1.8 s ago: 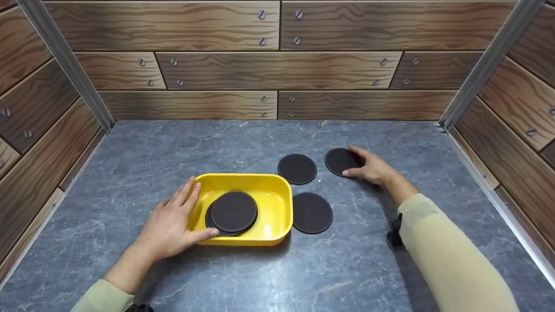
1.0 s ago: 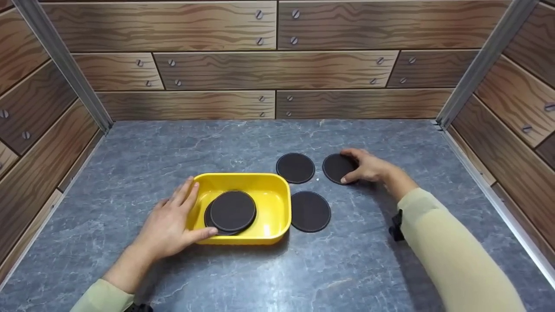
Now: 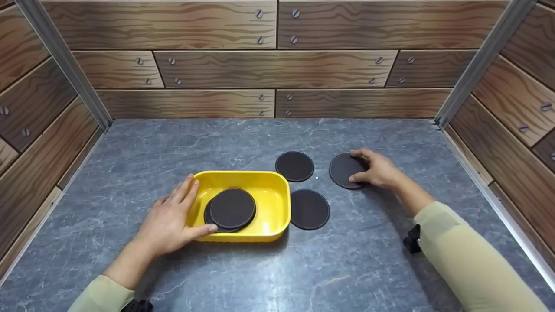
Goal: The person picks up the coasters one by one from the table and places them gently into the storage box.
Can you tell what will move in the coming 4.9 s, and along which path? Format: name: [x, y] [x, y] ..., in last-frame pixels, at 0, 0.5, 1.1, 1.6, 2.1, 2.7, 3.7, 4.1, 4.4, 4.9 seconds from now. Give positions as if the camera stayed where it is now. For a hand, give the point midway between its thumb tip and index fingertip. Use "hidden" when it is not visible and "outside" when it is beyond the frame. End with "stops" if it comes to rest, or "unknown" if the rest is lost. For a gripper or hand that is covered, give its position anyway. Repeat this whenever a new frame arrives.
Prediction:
round black coaster: [349, 171] [354, 173] [337, 162] [297, 164] [255, 178] [238, 195] [229, 208] stops
right hand: [355, 170] [361, 167] [349, 158] [312, 160] [270, 173] [251, 187] [254, 189] [287, 169] [307, 169] [321, 182]

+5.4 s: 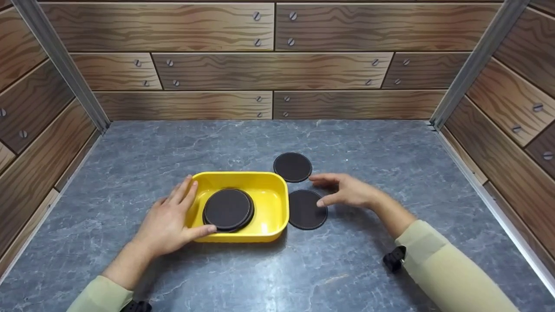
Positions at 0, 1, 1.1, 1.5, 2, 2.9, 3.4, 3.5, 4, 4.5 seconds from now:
round black coaster: [306, 210] [306, 210] [306, 210] [306, 209] [306, 209] [308, 205] [318, 191] [320, 188] [313, 177] [289, 175]
right hand: [320, 194] [316, 203] [316, 203] [316, 206] [315, 208] [317, 201] [328, 187] [329, 184] [325, 174] [302, 171]

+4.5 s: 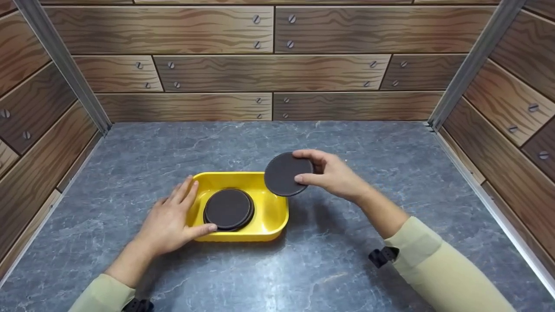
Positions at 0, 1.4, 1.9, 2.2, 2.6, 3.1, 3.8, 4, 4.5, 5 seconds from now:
round black coaster: [289, 174] [236, 192] [232, 200] [228, 204] stops
right hand: [301, 171] [249, 188] [244, 196] [244, 200] [253, 185] [295, 144] [302, 147] [302, 151] [302, 161] [301, 166]

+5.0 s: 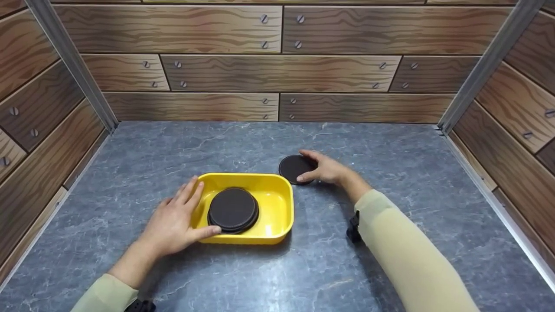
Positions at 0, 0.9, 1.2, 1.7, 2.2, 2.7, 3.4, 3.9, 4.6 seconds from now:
round black coaster: [297, 169] [298, 169] [299, 169] [304, 166] [313, 168] [324, 167] [311, 160] [283, 171] [248, 192]
right hand: [306, 169] [305, 171] [305, 171] [310, 169] [324, 168] [334, 164] [324, 159] [296, 167] [261, 186]

